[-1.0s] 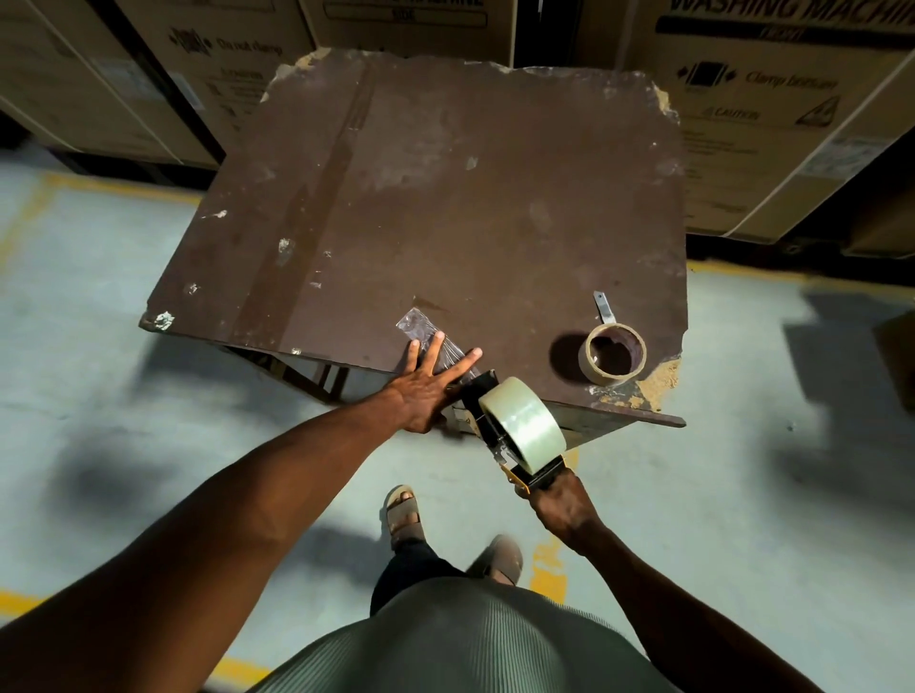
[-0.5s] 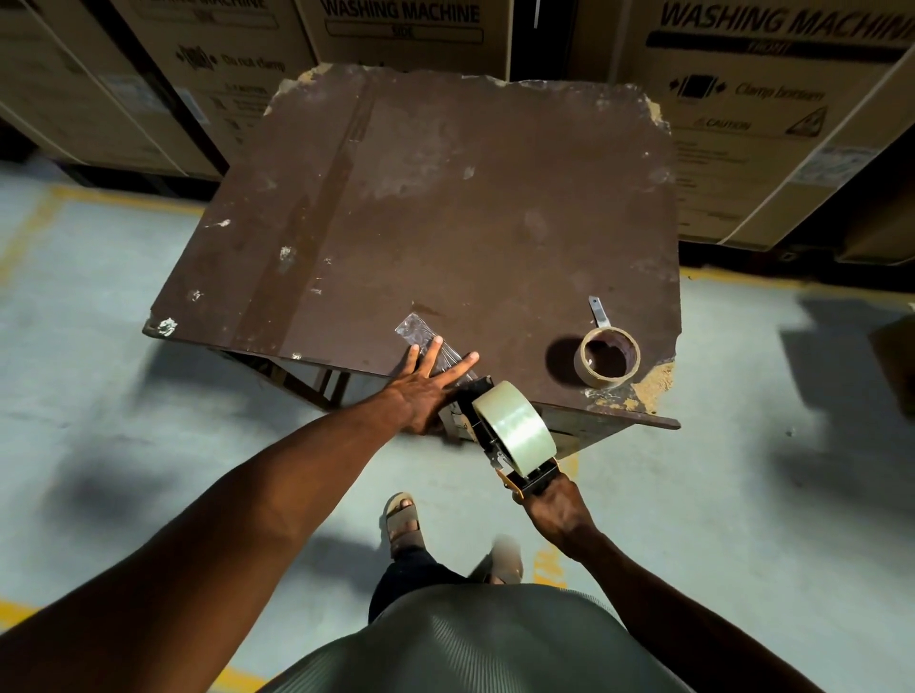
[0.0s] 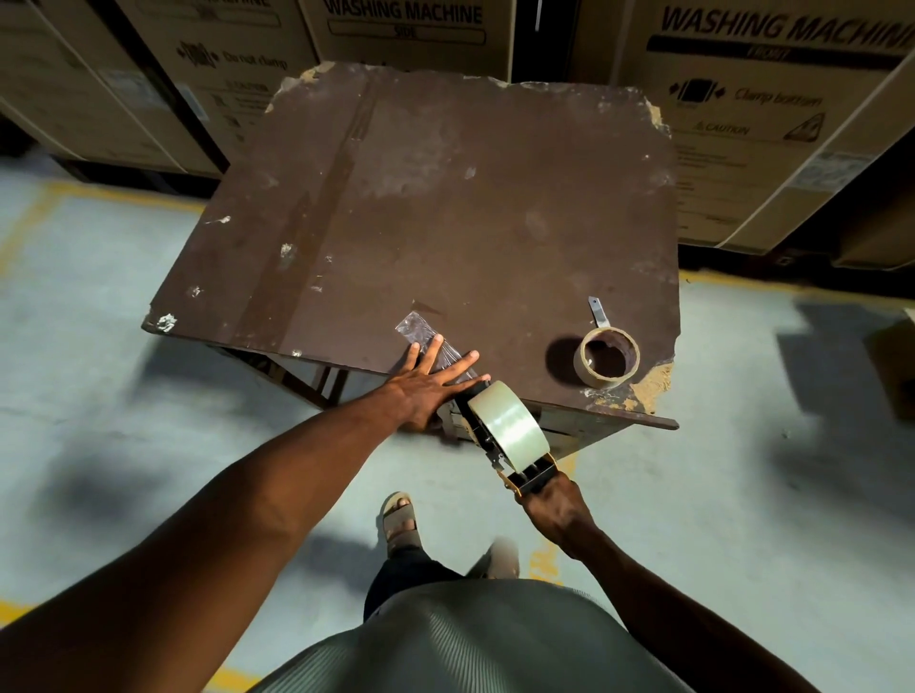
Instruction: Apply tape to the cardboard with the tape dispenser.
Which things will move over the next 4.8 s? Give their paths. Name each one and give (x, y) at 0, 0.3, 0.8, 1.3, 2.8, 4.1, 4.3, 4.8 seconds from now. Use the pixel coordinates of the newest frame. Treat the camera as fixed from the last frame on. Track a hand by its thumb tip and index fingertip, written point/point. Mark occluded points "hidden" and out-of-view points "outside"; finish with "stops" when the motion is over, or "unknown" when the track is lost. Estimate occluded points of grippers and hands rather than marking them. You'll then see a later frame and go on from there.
yellow and black tape dispenser with clear tape roll: (506, 436) (547, 509) (537, 469) (554, 454) (452, 230) (462, 254) stops
left hand: (415, 413)/(485, 372) (433, 417)/(484, 369) (436, 421)/(484, 370) (439, 422)/(484, 371) (423, 228)/(421, 207) (411, 212)/(406, 203) (413, 218)/(411, 208) (426, 215)/(410, 207)
right hand: (513, 489)/(517, 478) (557, 562)/(565, 569) (548, 529)/(549, 528) (543, 519)/(564, 522) (425, 266)/(436, 279) (450, 307)/(468, 318) (448, 307)/(467, 318) unknown

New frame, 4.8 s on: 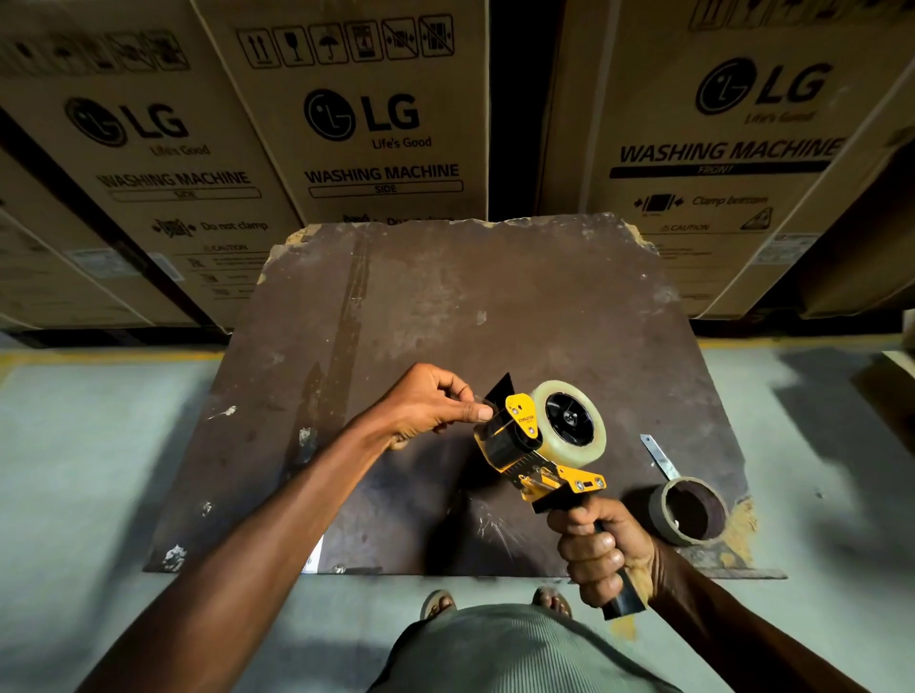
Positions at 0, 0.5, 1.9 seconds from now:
yellow and black tape dispenser with clear tape roll: (543, 454) (549, 454) (504, 386)
left hand: (490, 416)/(472, 411) (480, 410)/(491, 408) (407, 397)/(409, 388)

